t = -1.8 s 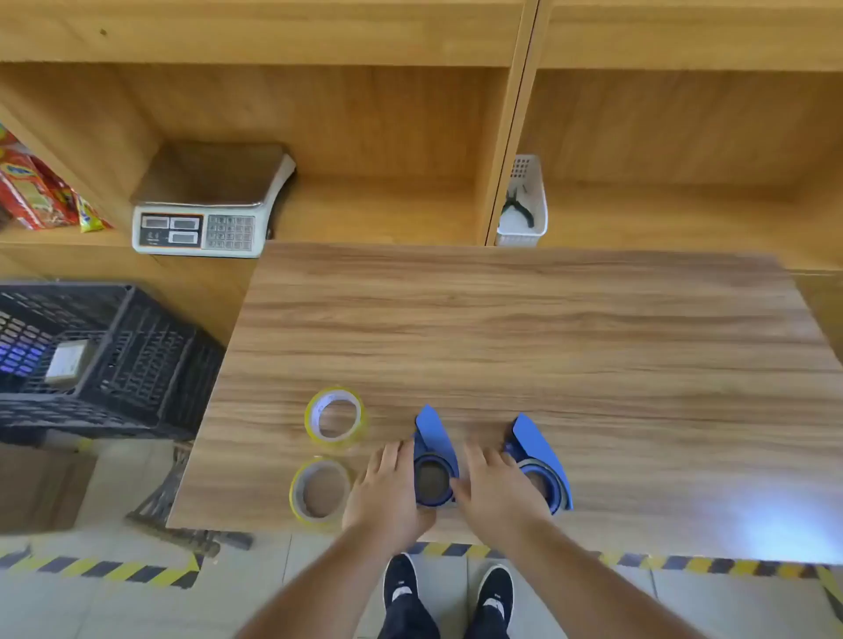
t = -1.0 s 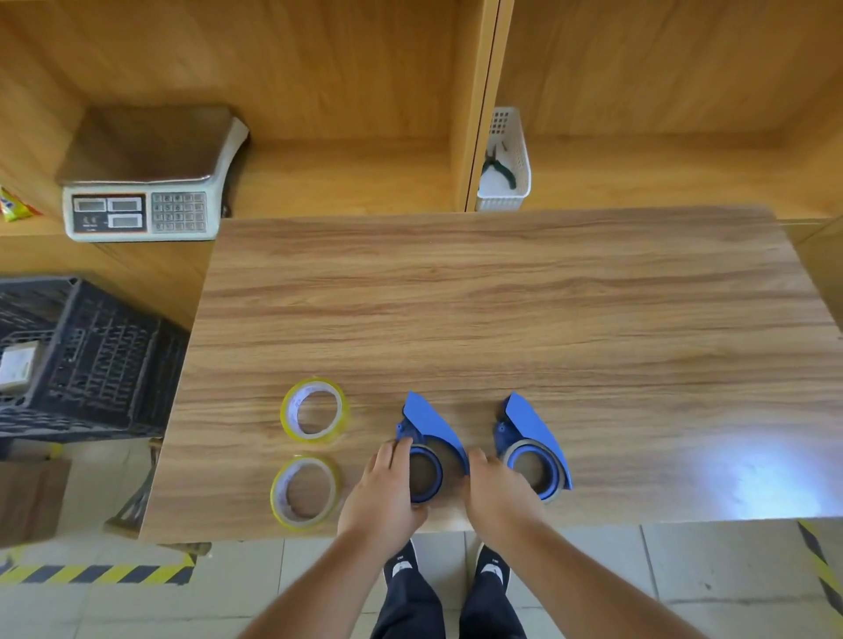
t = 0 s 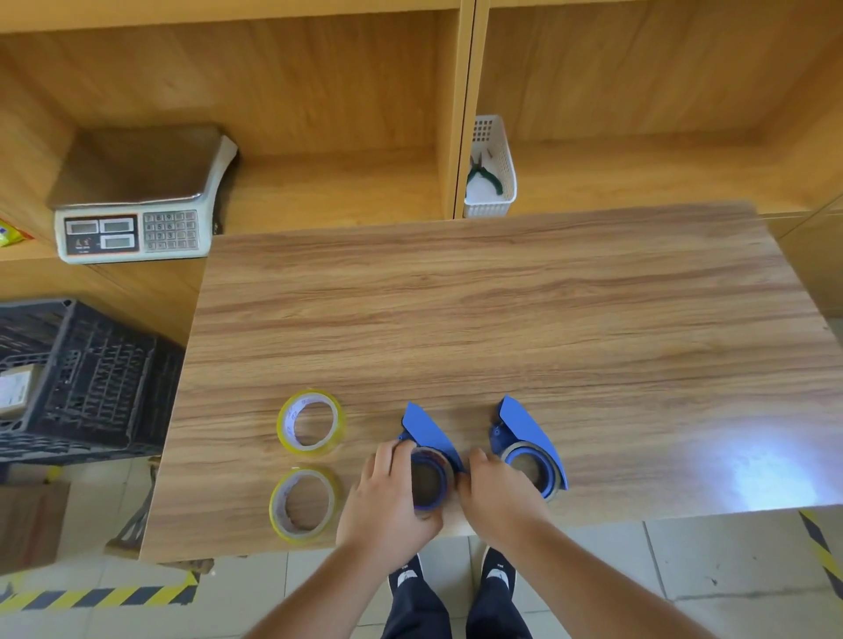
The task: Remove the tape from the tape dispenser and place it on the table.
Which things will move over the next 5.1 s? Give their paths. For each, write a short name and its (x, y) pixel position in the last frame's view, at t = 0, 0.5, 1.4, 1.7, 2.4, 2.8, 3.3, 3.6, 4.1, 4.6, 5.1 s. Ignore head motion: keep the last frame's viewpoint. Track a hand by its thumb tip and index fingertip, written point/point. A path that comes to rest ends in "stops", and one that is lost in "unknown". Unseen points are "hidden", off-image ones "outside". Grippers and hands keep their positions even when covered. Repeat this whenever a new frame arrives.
blue tape dispenser: (528, 445) (528, 445) (528, 445) (528, 445) (546, 447) (545, 452) (533, 452) stops
thin tape roll with red print: (425, 480) (405, 364) (416, 337) stops
thin clear tape roll with white core: (529, 470) (529, 470) (529, 470) (529, 470) (535, 476) (541, 480) (538, 373) (523, 334) (519, 336) stops
left hand: (434, 509)/(417, 447) (429, 385)/(396, 335) (435, 359)/(410, 309) (522, 451)/(498, 391) (554, 501)/(513, 440) (556, 510)/(526, 438) (557, 399)/(520, 331) (540, 355)/(505, 297) (531, 353)/(507, 299) (475, 393)/(450, 346) (341, 438)/(270, 401)
right hand: (470, 472)/(473, 473) (477, 399)/(493, 356) (516, 388)/(534, 354) (551, 442)/(559, 412) (578, 475)/(567, 459) (585, 476)/(573, 462) (597, 409)/(602, 379) (577, 369)/(590, 340) (570, 365)/(583, 340) (501, 380)/(513, 351) (395, 431)/(410, 392)

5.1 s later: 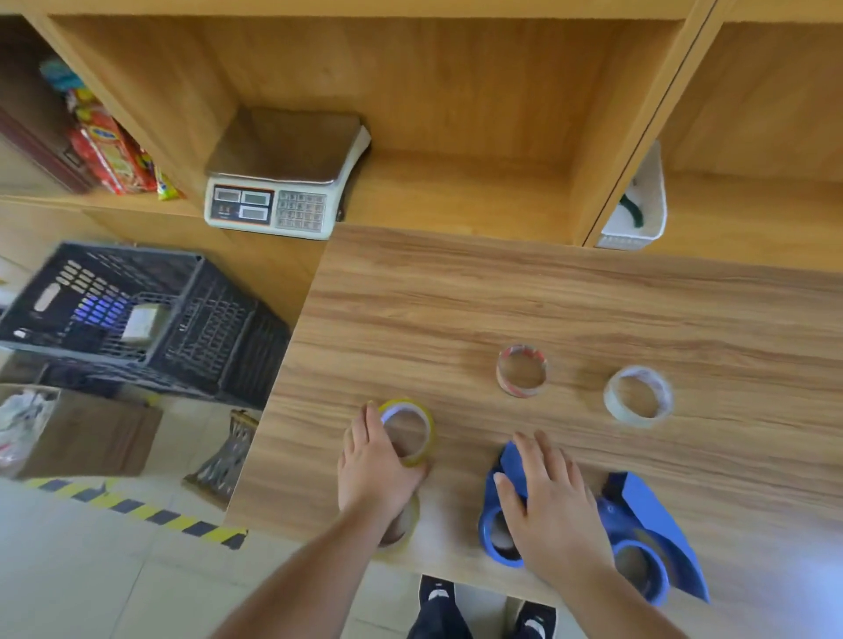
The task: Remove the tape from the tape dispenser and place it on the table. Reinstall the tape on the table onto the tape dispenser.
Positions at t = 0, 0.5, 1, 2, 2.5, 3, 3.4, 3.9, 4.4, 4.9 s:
yellow tape roll: (403, 432) (432, 441) (500, 539) (510, 534) (518, 536) stops
yellow tape roll: (396, 523) (396, 523) (396, 523) (396, 523) (382, 513) (442, 499) (642, 573) (639, 569) (640, 573) (634, 569)
left hand: (432, 460)/(368, 402) (453, 477)/(407, 401) (537, 592)/(470, 500) (543, 562)/(465, 499) (413, 539)/(345, 477) (480, 537)/(412, 463) (708, 637)/(611, 518) (712, 618)/(615, 534) (718, 618)/(616, 534) (508, 529)/(461, 489)
right hand: (501, 477)/(519, 435) (531, 481)/(541, 438) (559, 518)/(558, 481) (548, 521)/(553, 484) (435, 518)/(448, 469) (535, 505)/(545, 460) (726, 558)/(726, 518) (727, 572)/(718, 533) (704, 567)/(699, 525) (536, 519)/(555, 473)

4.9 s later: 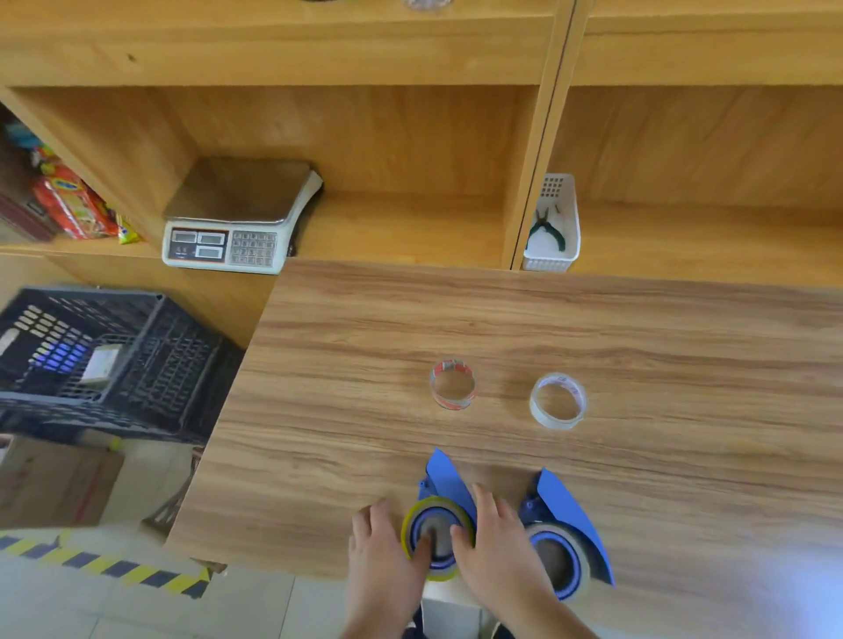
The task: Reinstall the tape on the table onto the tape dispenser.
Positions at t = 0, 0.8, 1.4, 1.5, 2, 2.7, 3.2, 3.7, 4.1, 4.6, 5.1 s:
blue tape dispenser: (444, 501) (445, 495) (536, 383) (565, 359) (760, 278) outside (754, 424) (581, 580) (619, 556) (687, 555) outside
yellow tape roll: (437, 538) (435, 531) (506, 436) (533, 417) (769, 490) hidden outside outside outside outside outside
left hand: (432, 531)/(392, 498) (423, 518)/(415, 498) (485, 420)/(476, 404) (503, 401)/(491, 380) (745, 614)/(607, 462) unknown
right hand: (453, 517)/(476, 474) (440, 520)/(468, 490) (531, 425)/(525, 386) (559, 405)/(552, 371) (698, 411)/(669, 360) outside/(706, 476) (754, 583)/(640, 472) outside/(557, 539) (612, 617)/(539, 529) outside/(586, 580) outside

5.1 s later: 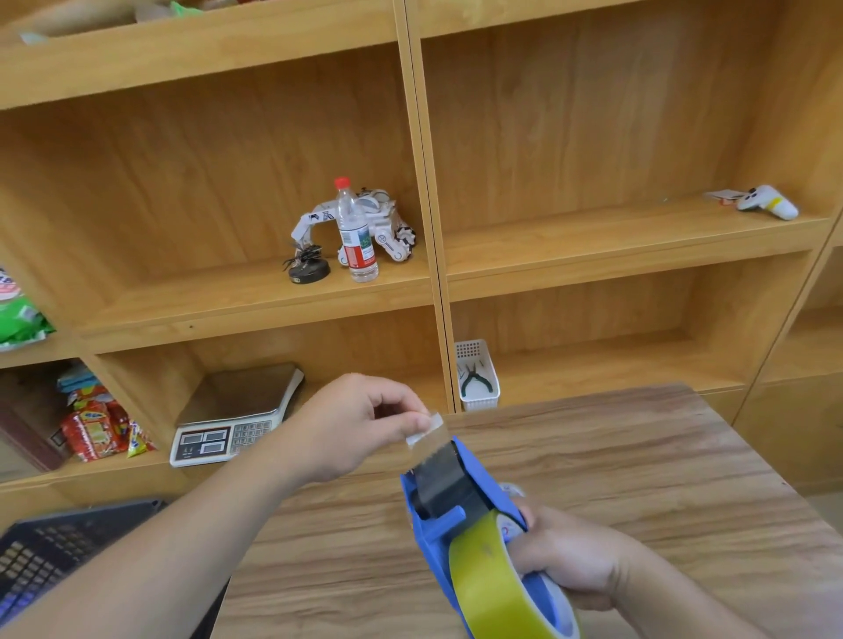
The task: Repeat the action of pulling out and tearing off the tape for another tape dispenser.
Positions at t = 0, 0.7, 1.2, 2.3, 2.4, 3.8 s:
blue tape dispenser: (464, 520) (429, 556) (419, 557) (410, 612) (411, 612) (421, 603)
yellow tape roll: (511, 586) (463, 612) (408, 598) outside outside (413, 622)
left hand: (431, 418)/(426, 431) (421, 508)/(439, 512) (378, 552)/(382, 565) (396, 628)/(386, 636) (397, 627)/(386, 638) (519, 638)/outside
right hand: (500, 582)/(463, 557) (459, 610)/(431, 589) (421, 607)/(420, 598) (420, 637)/(424, 610) (419, 637)/(425, 607) outside/(545, 611)

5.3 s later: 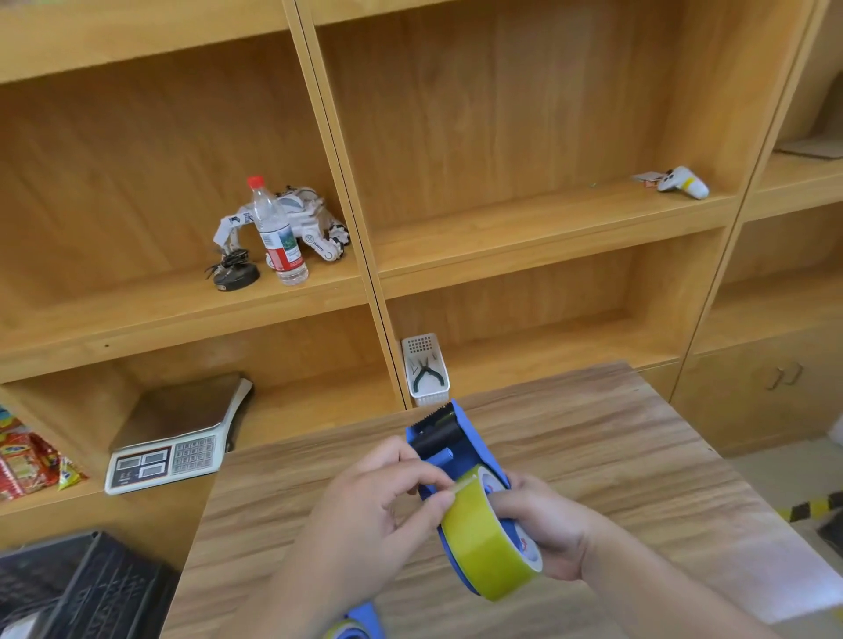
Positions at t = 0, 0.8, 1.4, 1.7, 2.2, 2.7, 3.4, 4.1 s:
blue tape dispenser: (461, 477) (468, 514) (467, 506) (462, 505) (459, 531) (483, 553) (461, 616) (454, 619)
yellow tape roll: (491, 534) (509, 560) (501, 570) (506, 566) (497, 584) (479, 592) outside outside
left hand: (452, 496)/(459, 495) (474, 449)/(474, 454) (429, 413)/(421, 424) (439, 429)/(435, 443) (439, 483)/(450, 488) (419, 540)/(423, 546) outside outside
right hand: (469, 524)/(440, 511) (458, 541)/(430, 538) (500, 579)/(456, 562) (491, 568)/(450, 547) (486, 581)/(458, 567) (485, 602)/(479, 589) (468, 636)/(473, 612) (465, 632)/(467, 605)

